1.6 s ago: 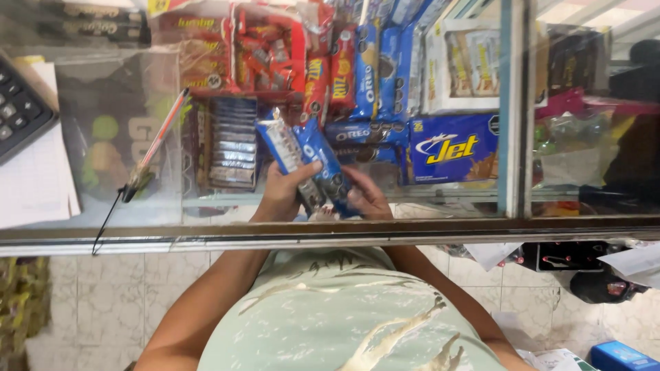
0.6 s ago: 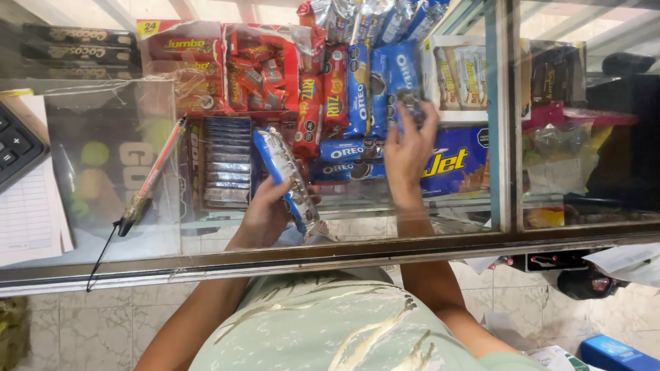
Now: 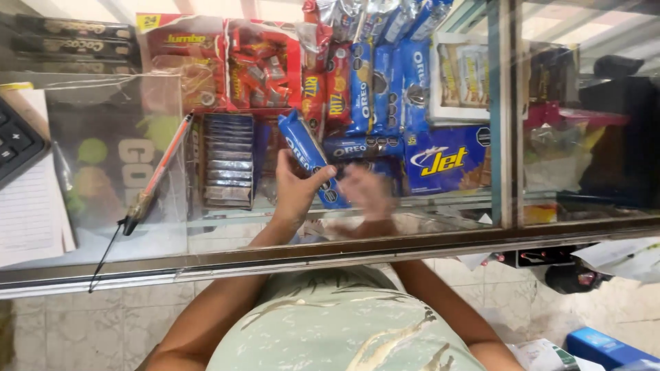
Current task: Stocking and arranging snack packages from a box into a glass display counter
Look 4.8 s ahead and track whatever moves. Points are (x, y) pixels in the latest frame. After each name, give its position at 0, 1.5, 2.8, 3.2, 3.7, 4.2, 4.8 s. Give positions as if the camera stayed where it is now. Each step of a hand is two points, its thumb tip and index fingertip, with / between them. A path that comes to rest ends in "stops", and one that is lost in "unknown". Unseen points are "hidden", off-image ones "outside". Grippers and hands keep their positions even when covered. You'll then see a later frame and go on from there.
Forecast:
blue Oreo pack: (311, 160) (386, 90) stops
left hand: (335, 170)/(307, 156) (251, 319)/(239, 300) outside outside outside outside outside
right hand: (330, 202)/(339, 176) (308, 146)/(297, 139) outside outside outside outside outside

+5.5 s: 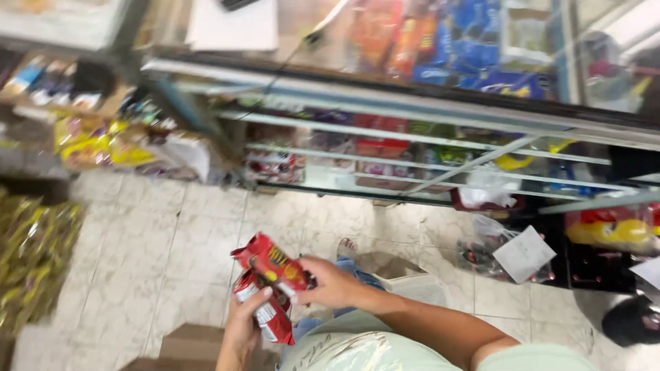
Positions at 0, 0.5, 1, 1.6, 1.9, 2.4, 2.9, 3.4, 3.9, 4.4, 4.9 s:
red Ritz cracker pack: (264, 309) (369, 162) (370, 80) (385, 43) (399, 46) (407, 27) (375, 44) (385, 52) (386, 46) stops
red Ritz cracker pack: (258, 270) (376, 150) (386, 83) (401, 45) (421, 28) (421, 20) (423, 28) (423, 28) (423, 28) (416, 33) (392, 62)
red Ritz cracker pack: (278, 266) (436, 93) (442, 17) (442, 27) stops
left hand: (273, 290)/(269, 273) (389, 154)/(385, 146) (379, 81)/(382, 79) (385, 35)/(400, 34) (406, 44)/(408, 33) (419, 32)/(419, 14) (382, 34)/(375, 43) (392, 65)/(370, 60) (385, 75)/(385, 50) (382, 78)/(383, 55) (379, 79)/(380, 70)
right hand: (295, 299)/(291, 274) (433, 107)/(450, 96) (428, 24)/(448, 9) (418, 56)/(432, 42) (414, 56)/(426, 36) (412, 46)/(432, 15) (430, 62)/(449, 44) (382, 90)/(382, 75) (392, 79)/(396, 64) (424, 49)/(432, 43) (388, 81)/(389, 66)

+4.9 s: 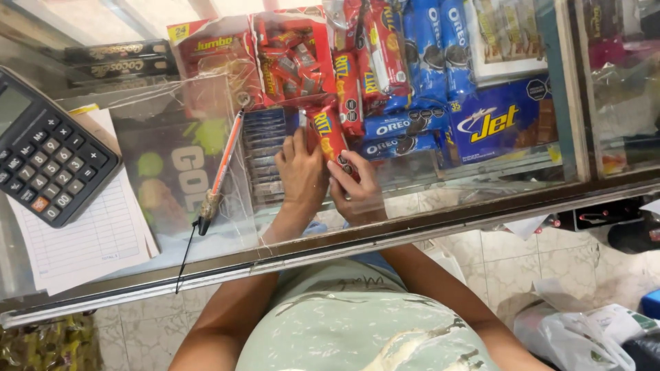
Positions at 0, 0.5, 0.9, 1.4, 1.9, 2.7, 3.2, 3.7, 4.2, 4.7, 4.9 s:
red Ritz cracker pack: (313, 122) (313, 124) hidden hidden hidden (320, 120) (321, 123) (312, 119) (313, 142) stops
red Ritz cracker pack: (332, 142) (344, 166) (356, 183) (346, 182) (359, 195) (345, 159) (339, 151) (335, 130) (338, 129) (336, 141) (336, 141)
left hand: (323, 153)/(321, 142) (322, 146)/(317, 142) (327, 136)/(323, 108) (328, 134)/(318, 111) (333, 140)/(333, 132) (330, 137)/(327, 131) (323, 137)/(328, 125) (323, 134)/(322, 118) (328, 202)/(310, 153) (331, 227)/(312, 201) (317, 259)/(301, 251)
right hand: (333, 178)/(328, 162) (350, 205)/(345, 184) (366, 224)/(368, 197) (348, 211)/(354, 178) (380, 215)/(388, 194) (343, 192)/(336, 174) (332, 177)/(321, 158) (336, 164)/(323, 151) (337, 160)/(327, 156) (353, 201)/(344, 199) (338, 237)/(322, 245)

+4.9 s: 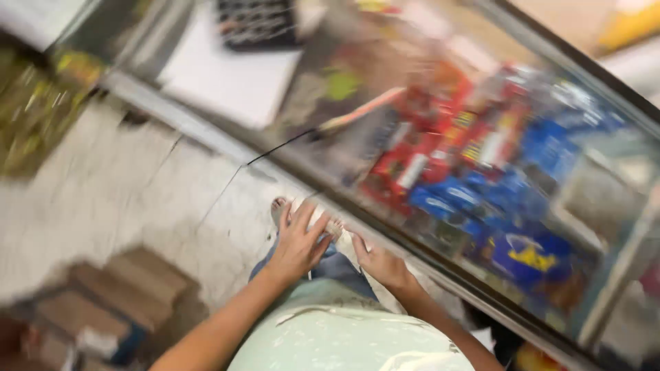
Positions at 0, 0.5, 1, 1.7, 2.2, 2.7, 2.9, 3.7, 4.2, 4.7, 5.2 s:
red Ritz cracker pack: hidden (55, 330) (55, 330) (55, 330) (56, 326) outside outside (337, 300) (452, 217) (496, 139) (497, 134)
blue Oreo pack with silver back: hidden (90, 358) (90, 358) (90, 358) (101, 350) outside outside (232, 312) (347, 228) (391, 187) (403, 178)
blue and yellow Oreo pack with silver back: hidden (85, 323) (85, 323) (113, 308) (75, 330) outside outside (260, 303) (336, 250) (407, 201) (425, 188)
left hand: (333, 236)/(327, 220) (159, 337)/(127, 328) outside (81, 365)/(73, 365) (106, 350)/(102, 352) outside outside (250, 332)/(252, 310) (367, 240)/(354, 230) (400, 200)/(396, 200) (414, 184)/(418, 185)
right hand: (363, 234)/(346, 230) (255, 296)/(243, 282) outside (109, 310)/(110, 306) (83, 338)/(77, 318) outside outside (310, 328)/(328, 290) (412, 235)/(430, 219) (449, 169)/(468, 152) (448, 164)/(466, 151)

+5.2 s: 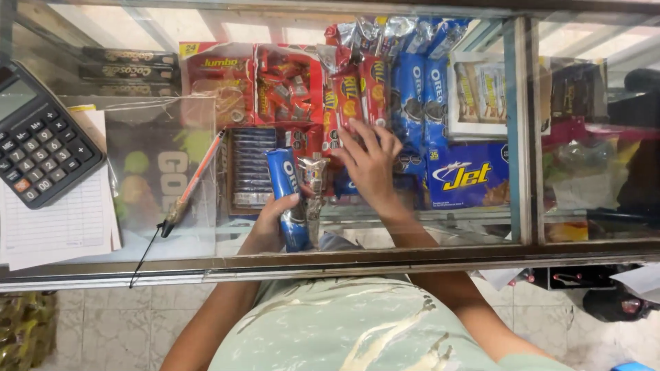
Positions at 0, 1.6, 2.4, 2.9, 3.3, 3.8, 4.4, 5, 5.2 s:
red Ritz cracker pack: (350, 103) (349, 120) stops
blue Oreo pack with silver back: (288, 199) (319, 200) (358, 171) (333, 198) (362, 217) (386, 196) (385, 193) (365, 195) (365, 195)
blue and yellow Oreo pack with silver back: (312, 196) (427, 175) (399, 97) (398, 105) stops
left hand: (301, 198)/(312, 192) (329, 196)/(331, 173) (365, 193)/(348, 149) (316, 189)/(339, 168) (339, 213)/(328, 196) (358, 197)/(336, 172) (359, 194)/(335, 171) (346, 182)/(332, 170) (339, 165)/(333, 139)
right hand: (333, 152)/(339, 132) (404, 203)/(433, 179) (395, 138)/(396, 117) (349, 248)/(357, 195) (371, 238)/(377, 203) (392, 198)/(400, 180) (396, 201)/(400, 178) (362, 177)/(370, 156) (343, 158)/(348, 137)

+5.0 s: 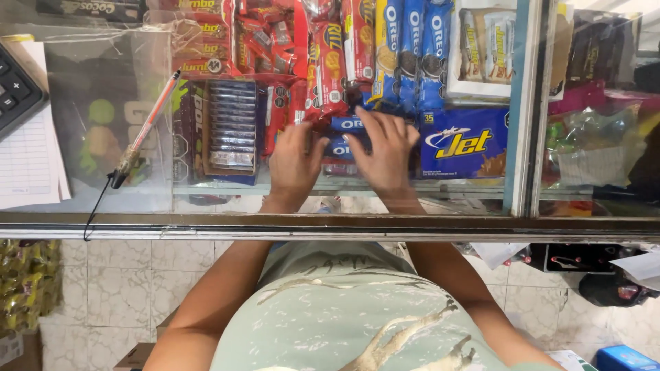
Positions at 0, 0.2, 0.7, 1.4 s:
red Ritz cracker pack: (329, 68) (328, 66) (332, 54) (330, 60)
left hand: (330, 141)/(316, 127) (323, 121)/(316, 91) (314, 104)/(323, 81) (332, 112)/(323, 81)
right hand: (348, 136)/(357, 113) (327, 114)/(333, 89) (332, 111)/(339, 83) (355, 85)/(356, 55)

